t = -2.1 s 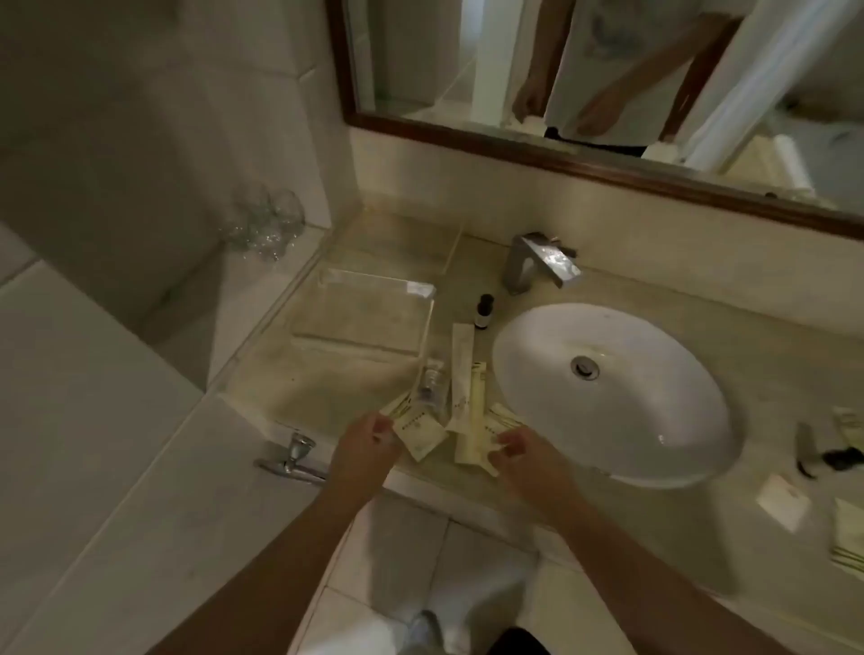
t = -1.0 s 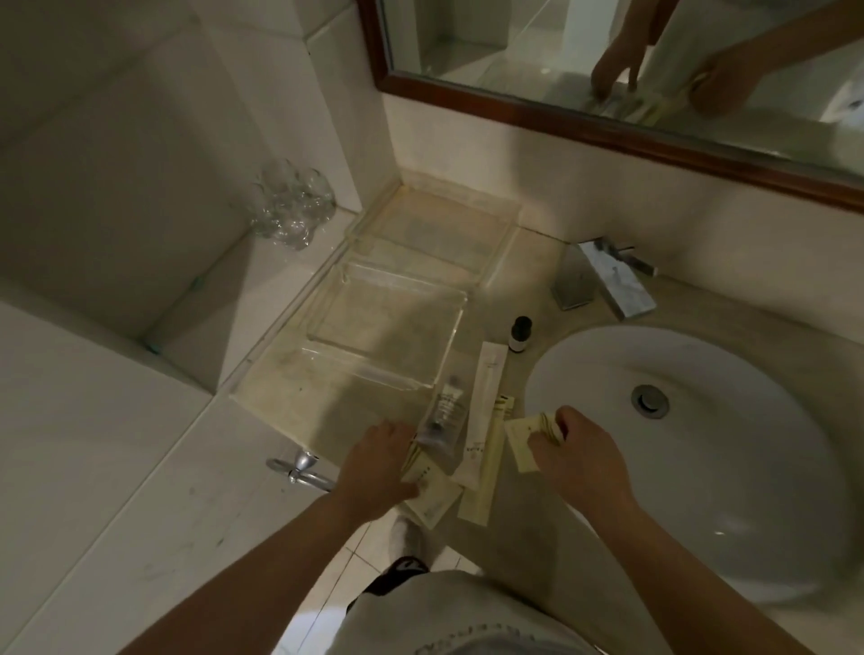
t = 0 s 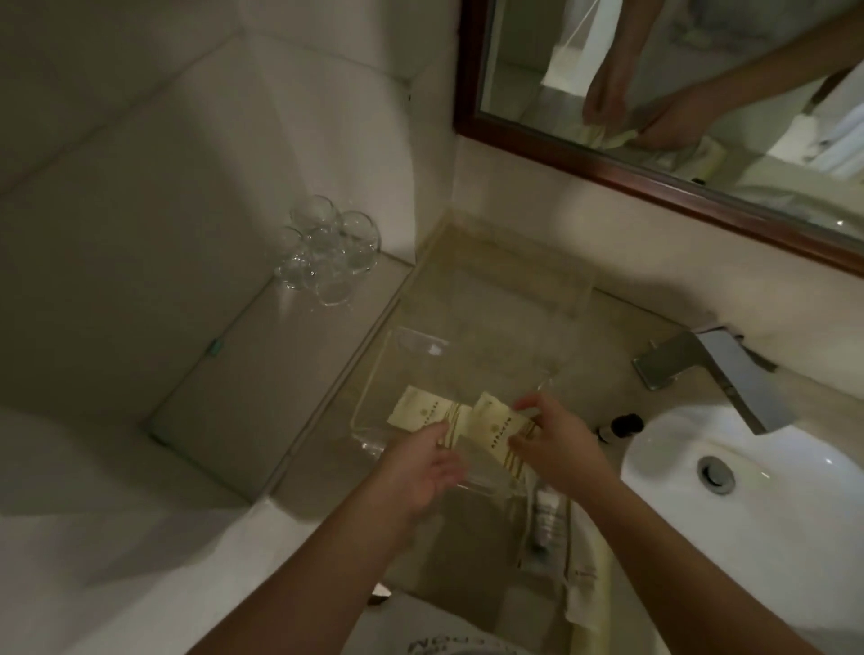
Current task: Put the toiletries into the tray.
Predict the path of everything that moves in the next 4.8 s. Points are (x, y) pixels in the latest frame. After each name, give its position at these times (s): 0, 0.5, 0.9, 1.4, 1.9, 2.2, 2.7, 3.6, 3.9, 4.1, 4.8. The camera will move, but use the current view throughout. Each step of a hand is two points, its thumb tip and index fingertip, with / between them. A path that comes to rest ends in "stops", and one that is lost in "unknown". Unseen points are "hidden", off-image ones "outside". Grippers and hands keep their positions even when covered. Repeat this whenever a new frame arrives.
square yellow sachet: (427, 415) (427, 408) (415, 416) (410, 414) (396, 412) (396, 412) (396, 412) (396, 412) (396, 412) hidden hidden
square yellow sachet: (499, 432) (483, 428) (471, 432) (465, 437) (487, 441) stops
translucent razor kit packet: (545, 527) (545, 527) (545, 527) (545, 527) (545, 527) (545, 527) (551, 519) (468, 483) (365, 462) (360, 429) (452, 381)
long yellow packet: (595, 594) (595, 594) (595, 594) (595, 594) (595, 594) (595, 594) (602, 593) (572, 504) (457, 435) (443, 437) (445, 440)
left hand: (450, 429)/(452, 437) (437, 439)/(455, 410) (431, 449)/(434, 407) (430, 459)/(436, 422) (535, 507)/(536, 506) (574, 563)/(575, 560) (570, 554)/(557, 567) (483, 547)/(484, 533) (408, 499)/(404, 477) (401, 451)/(397, 439) (442, 384)/(442, 389)
right hand: (511, 434)/(515, 406) (497, 435)/(496, 402) (484, 446)/(474, 418) (474, 450)/(465, 418) (617, 497)/(625, 501) (609, 564)/(628, 571) (609, 560)/(622, 575) (569, 465)/(571, 471) (447, 408)/(454, 414) (426, 416)/(429, 419) (487, 395)/(485, 405)

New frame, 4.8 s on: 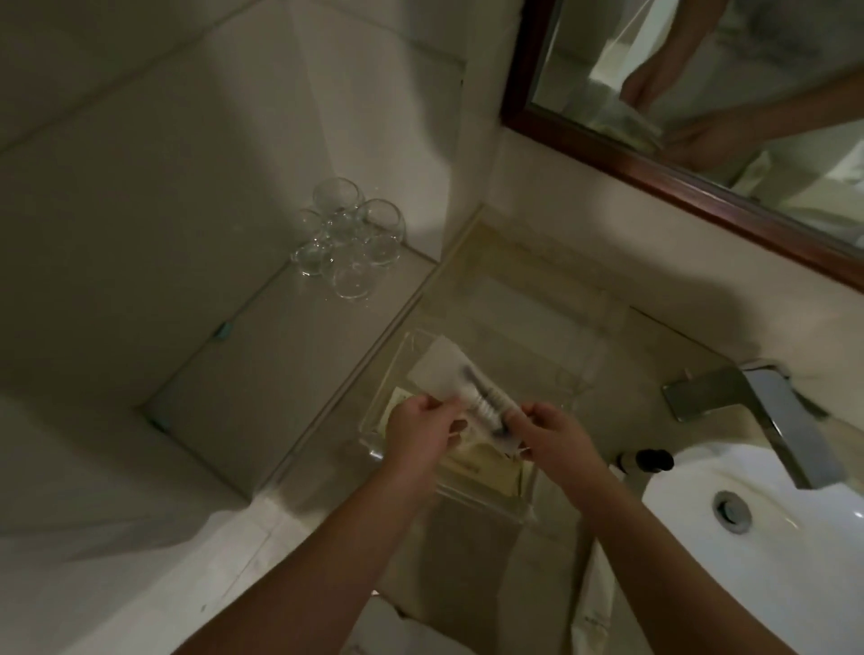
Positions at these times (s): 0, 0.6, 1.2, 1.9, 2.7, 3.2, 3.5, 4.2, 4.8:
translucent razor kit packet: (468, 392) (462, 417) (468, 411) (462, 417) (458, 424) (463, 430) stops
long white packet: (595, 587) (595, 587) (595, 587) (595, 587) (595, 587) (595, 587) (587, 547) (508, 520) (472, 423)
left hand: (461, 398)/(460, 402) (414, 399)/(409, 388) (421, 387)/(412, 373) (431, 412)/(437, 390) (441, 429)/(440, 410) (525, 469)/(529, 447) (594, 579)/(598, 566) (514, 509)/(514, 501) (417, 395)/(417, 391)
right hand: (507, 412)/(503, 422) (494, 422)/(509, 420) (505, 415)/(519, 415) (488, 421)/(496, 409) (479, 427)/(491, 409) (599, 477)/(612, 488) (584, 578)/(614, 579) (564, 579)/(563, 595) (542, 454)/(543, 452)

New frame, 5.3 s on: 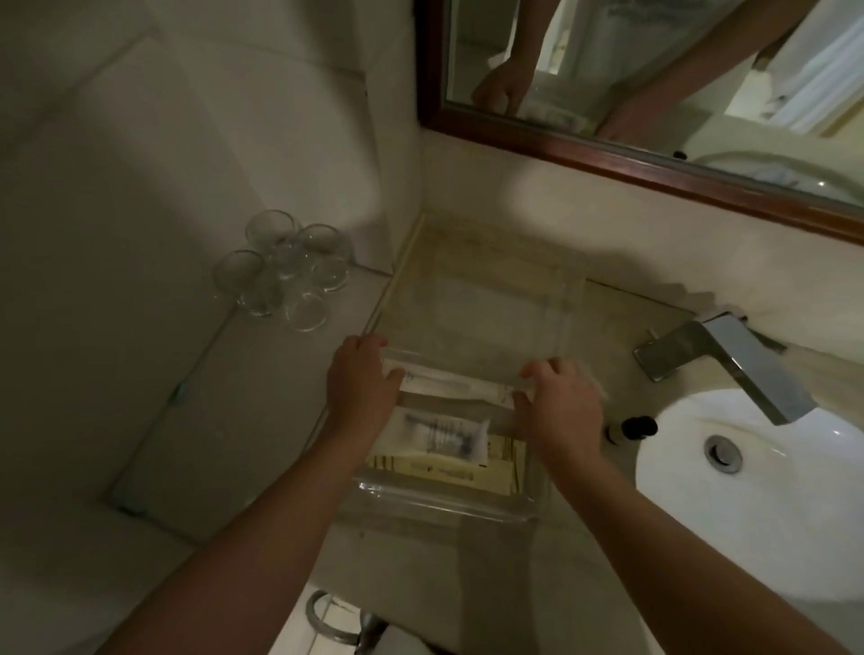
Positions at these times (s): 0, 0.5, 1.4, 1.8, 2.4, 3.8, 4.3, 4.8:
translucent razor kit packet: (432, 435) (432, 435) (432, 435) (432, 435) (432, 435) (458, 449) (452, 445) (459, 445)
small dark bottle with white label: (630, 431) (630, 431) (628, 434) (538, 418) (516, 429) (504, 443) stops
left hand: (397, 369)/(384, 346) (416, 386)/(414, 382) (641, 449)/(634, 407) (542, 423)/(537, 403) (471, 436)/(474, 411) (446, 461)/(460, 430) (445, 461)/(453, 424) (464, 453)/(472, 416)
right hand: (518, 388)/(524, 375) (509, 391)/(508, 394) (622, 451)/(620, 427) (541, 442)/(537, 418) (523, 438)/(512, 415) (516, 449)/(503, 432) (514, 447)/(503, 432) (521, 449)/(509, 427)

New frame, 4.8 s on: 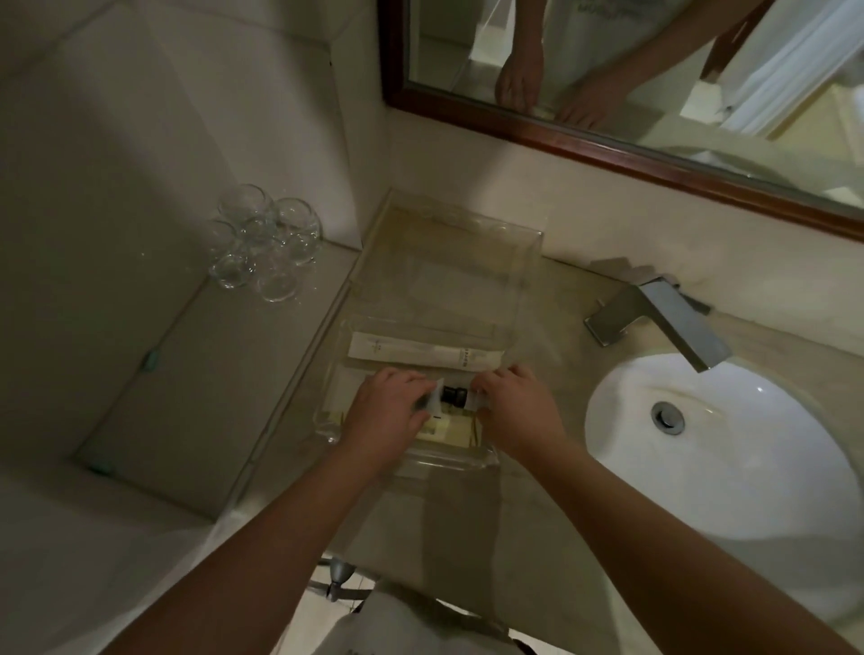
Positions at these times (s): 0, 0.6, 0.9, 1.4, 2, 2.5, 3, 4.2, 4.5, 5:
translucent razor kit packet: (423, 397) (418, 399) (416, 399) (418, 399) (416, 399) (418, 400) (419, 400) (397, 392) stops
small dark bottle with white label: (464, 398) (465, 395) (464, 396) (464, 393) (462, 428) (465, 438) (464, 432) (476, 390) stops
left hand: (428, 408)/(436, 375) (423, 410)/(434, 383) (423, 408)/(434, 384) (425, 412)/(434, 378) (424, 415)/(433, 379) (423, 416)/(431, 381) (427, 420)/(434, 380) (503, 421)/(501, 387) (753, 567)/(738, 523) outside
right hand: (480, 404)/(470, 385) (477, 392)/(468, 378) (476, 398)/(469, 381) (479, 395)/(469, 376) (474, 430)/(466, 408) (474, 440)/(466, 418) (472, 433)/(470, 415) (538, 438)/(548, 400) (804, 615)/(827, 579) outside

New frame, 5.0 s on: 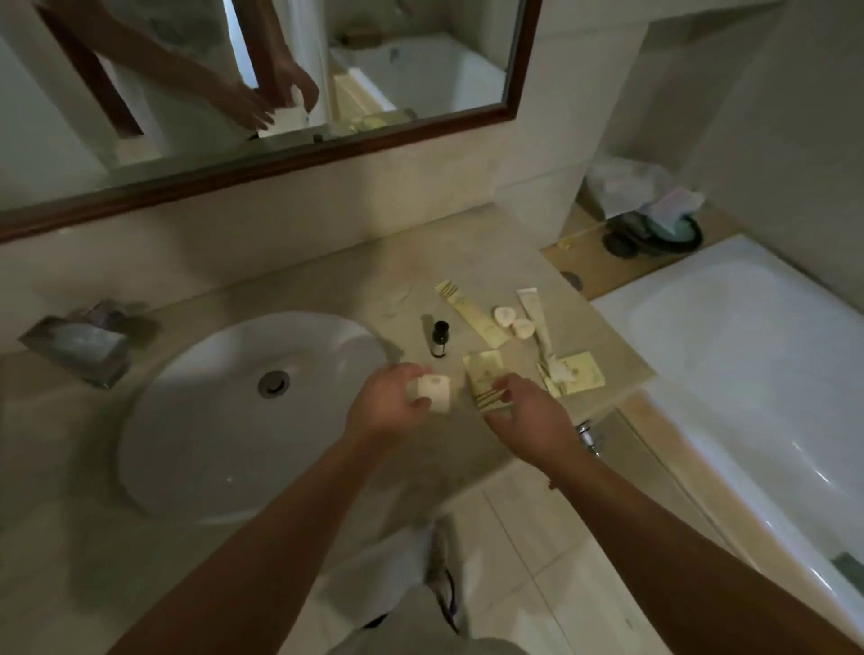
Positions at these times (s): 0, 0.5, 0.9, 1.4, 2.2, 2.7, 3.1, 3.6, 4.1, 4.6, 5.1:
small dark bottle with white label: (440, 339) (440, 339) (437, 339) (437, 326) outside outside outside outside outside outside outside
long white packet: (541, 332) (539, 323) (542, 336) (528, 289) outside outside outside outside outside outside outside
left hand: (424, 400)/(421, 375) (456, 338)/(428, 315) (453, 339)/(444, 335) (460, 323)/(445, 327) outside outside outside outside outside outside outside
right hand: (483, 412)/(494, 385) (537, 335)/(548, 327) (532, 328)/(553, 323) (534, 301)/(537, 289) outside outside outside outside outside outside outside

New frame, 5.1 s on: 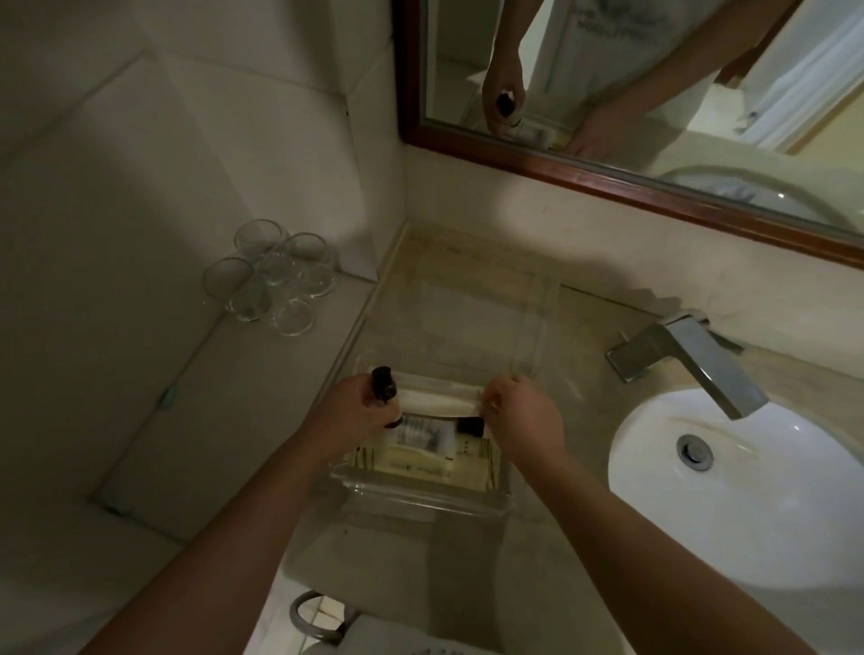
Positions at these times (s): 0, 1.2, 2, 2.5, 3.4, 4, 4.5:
small dark bottle with white label: (386, 396) (407, 397) (448, 407) (432, 410) (424, 413) (434, 412) (438, 413)
left hand: (401, 404)/(393, 404) (425, 414)/(413, 394) (426, 442)/(415, 405) (410, 450)/(411, 443) (409, 422)/(415, 393) (435, 416)/(441, 394) (441, 417)/(447, 395)
right hand: (486, 397)/(487, 398) (475, 433)/(476, 409) (457, 419)/(457, 399) (441, 413)/(442, 392) (433, 415)/(440, 399) (473, 437)/(479, 412) (477, 431)/(478, 410)

